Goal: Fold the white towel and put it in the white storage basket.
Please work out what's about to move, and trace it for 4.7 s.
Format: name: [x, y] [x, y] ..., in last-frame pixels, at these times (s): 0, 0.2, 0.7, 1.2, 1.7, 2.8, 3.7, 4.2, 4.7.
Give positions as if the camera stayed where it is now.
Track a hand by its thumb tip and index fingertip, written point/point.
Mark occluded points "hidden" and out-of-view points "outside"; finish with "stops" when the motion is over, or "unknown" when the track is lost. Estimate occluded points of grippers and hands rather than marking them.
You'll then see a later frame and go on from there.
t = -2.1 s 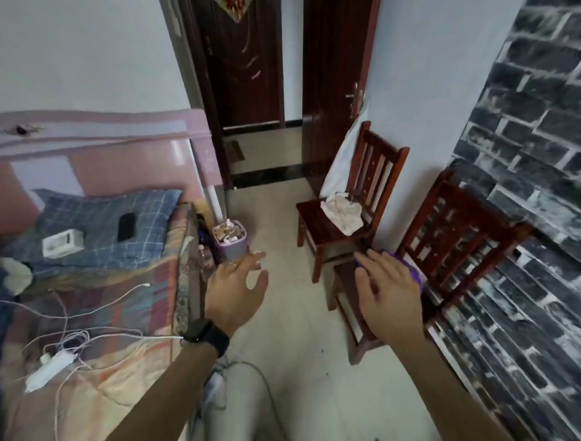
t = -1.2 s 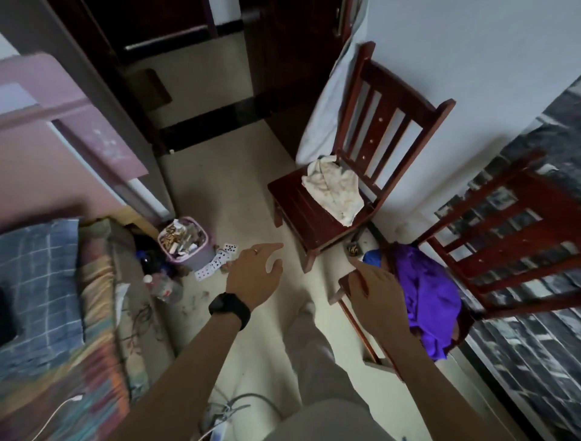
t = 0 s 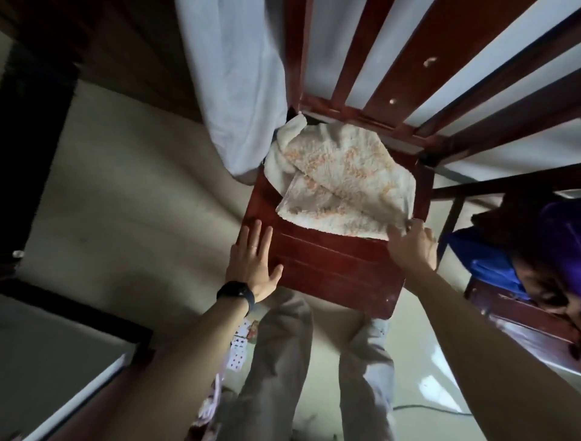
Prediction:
white towel with orange pattern: [340, 180] [336, 181] [336, 216] outside outside outside [335, 285] [344, 215] [342, 209]
left hand: [280, 265]/[265, 227] [284, 248]/[262, 218] [289, 230]/[280, 220] [303, 397]/[294, 374] outside/[271, 435] outside [247, 241]/[238, 242] [296, 128]/[284, 114] [259, 262]/[247, 257]
right hand: [391, 227]/[409, 223] [379, 237]/[387, 241] [392, 283]/[398, 279] outside outside outside [481, 309]/[466, 296] [465, 204]/[484, 183] [381, 306]/[389, 307]

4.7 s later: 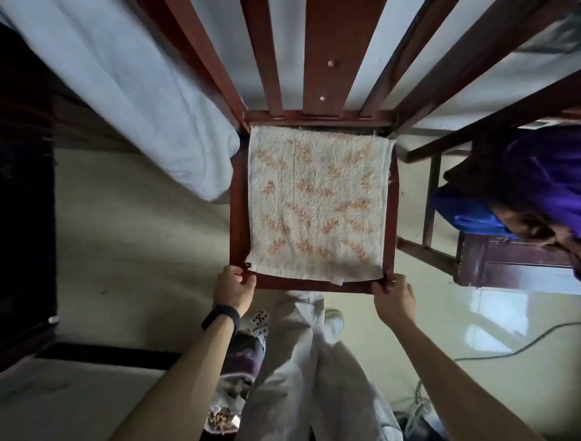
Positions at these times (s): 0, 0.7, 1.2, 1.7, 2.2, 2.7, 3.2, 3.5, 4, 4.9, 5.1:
white towel with orange pattern: [318, 204] [317, 203] [317, 209] [316, 209] [326, 290] [366, 379] [347, 341] [328, 284] [322, 175] [312, 240] [311, 234]
left hand: [254, 275]/[243, 273] [254, 253]/[252, 260] [256, 269]/[249, 275] [250, 270]/[246, 275] [222, 329]/[227, 309] outside [147, 383]/[154, 384] [141, 274]/[167, 260] [188, 230]/[184, 227] [242, 233]/[242, 232] [248, 204]/[245, 207]
right hand: [377, 284]/[386, 282] [376, 265]/[380, 266] [378, 273]/[384, 274] [375, 269]/[383, 279] [463, 331]/[460, 326] outside [573, 415]/outside [522, 294]/[551, 292] [499, 262]/[510, 246] [394, 247]/[392, 247] [388, 216]/[387, 216]

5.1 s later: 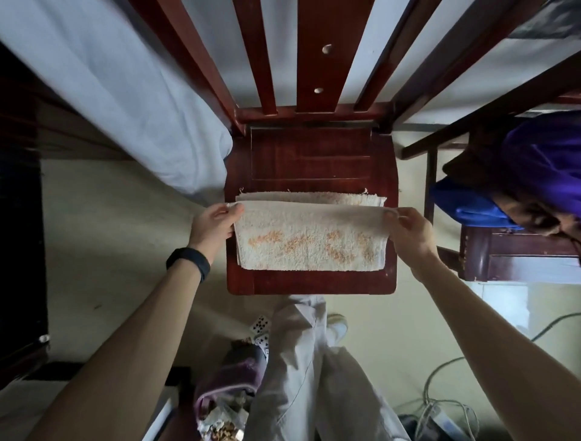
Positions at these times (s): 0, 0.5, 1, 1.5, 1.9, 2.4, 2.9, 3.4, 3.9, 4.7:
white towel with orange pattern: [310, 234] [310, 230] [309, 227] [311, 227] [313, 225] [323, 232] [317, 229] [321, 272] [320, 237] [317, 226]
left hand: [244, 205]/[240, 209] [244, 194]/[237, 198] [242, 188]/[238, 196] [296, 239]/[282, 208] [297, 236]/[288, 203] [316, 221]/[335, 203] [289, 291]/[286, 298] [290, 327]/[291, 321] [289, 231]/[283, 238] [287, 195]/[274, 193]
right hand: [390, 211]/[388, 212] [380, 196]/[380, 198] [385, 194]/[381, 197] [339, 236]/[346, 212] [336, 227]/[347, 198] [343, 287]/[355, 277] [349, 292]/[354, 297] [364, 332]/[363, 330] [357, 226]/[357, 228] [350, 190]/[357, 199]

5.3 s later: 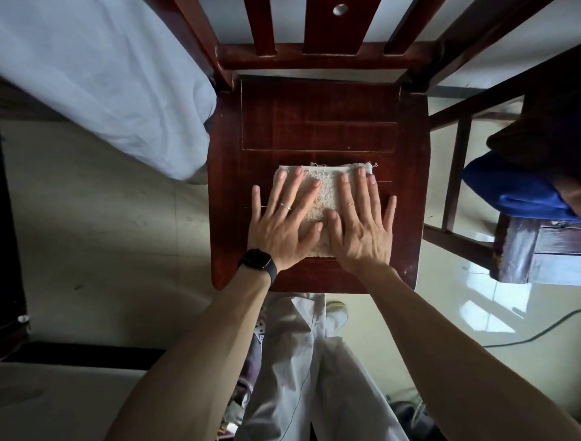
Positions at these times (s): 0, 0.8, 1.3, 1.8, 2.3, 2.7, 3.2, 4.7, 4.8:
white towel with orange pattern: [324, 209] [330, 212] [412, 326] hidden hidden hidden hidden outside outside
left hand: [316, 222]/[312, 182] [296, 206]/[283, 201] [385, 305]/[381, 282] unknown
right hand: [333, 211]/[348, 176] [354, 209]/[370, 206] [456, 335]/[452, 308] unknown

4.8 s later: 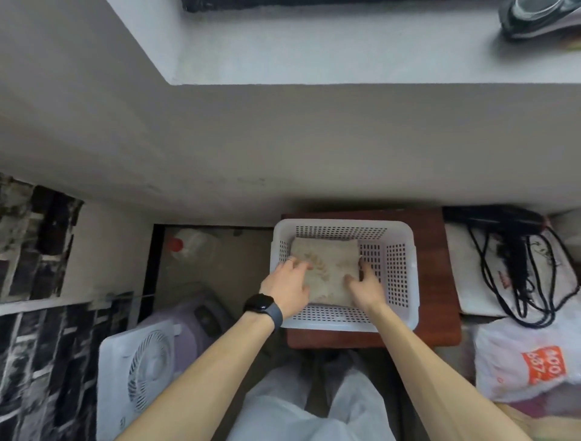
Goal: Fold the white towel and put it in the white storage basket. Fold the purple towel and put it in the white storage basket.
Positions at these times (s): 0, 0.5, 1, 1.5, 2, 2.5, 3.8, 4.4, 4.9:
left hand: [306, 283]/[310, 262] [312, 285]/[318, 245] [306, 280]/[317, 248] [293, 359]/[281, 331] outside outside outside outside outside
right hand: [349, 274]/[357, 258] [343, 273]/[345, 248] [340, 280]/[348, 253] [351, 335]/[337, 323] outside outside outside outside outside

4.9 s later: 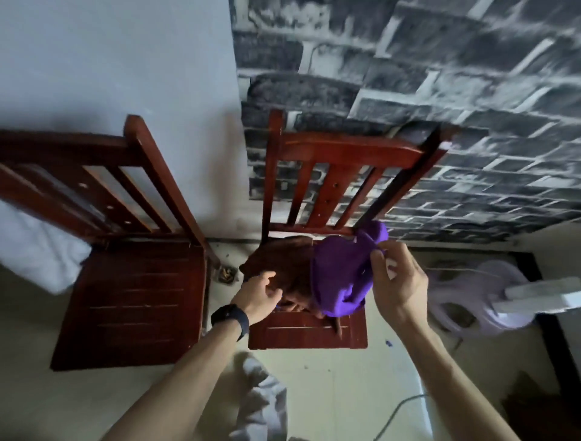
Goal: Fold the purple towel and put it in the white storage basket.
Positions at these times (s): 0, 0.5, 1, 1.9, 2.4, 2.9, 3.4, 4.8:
purple towel: [345, 271] [356, 291] [223, 318] [85, 324] [135, 300] [114, 324] [138, 308] [106, 413]
left hand: [280, 291]/[273, 273] [313, 323]/[283, 240] [109, 372]/[138, 324] outside outside outside outside outside
right hand: [376, 253]/[374, 250] [569, 338]/outside [400, 271]/[391, 240] [148, 347]/[158, 341] [211, 329]/[215, 332] [220, 314]/[218, 321] [238, 293]/[245, 289] [198, 423]/[198, 411]

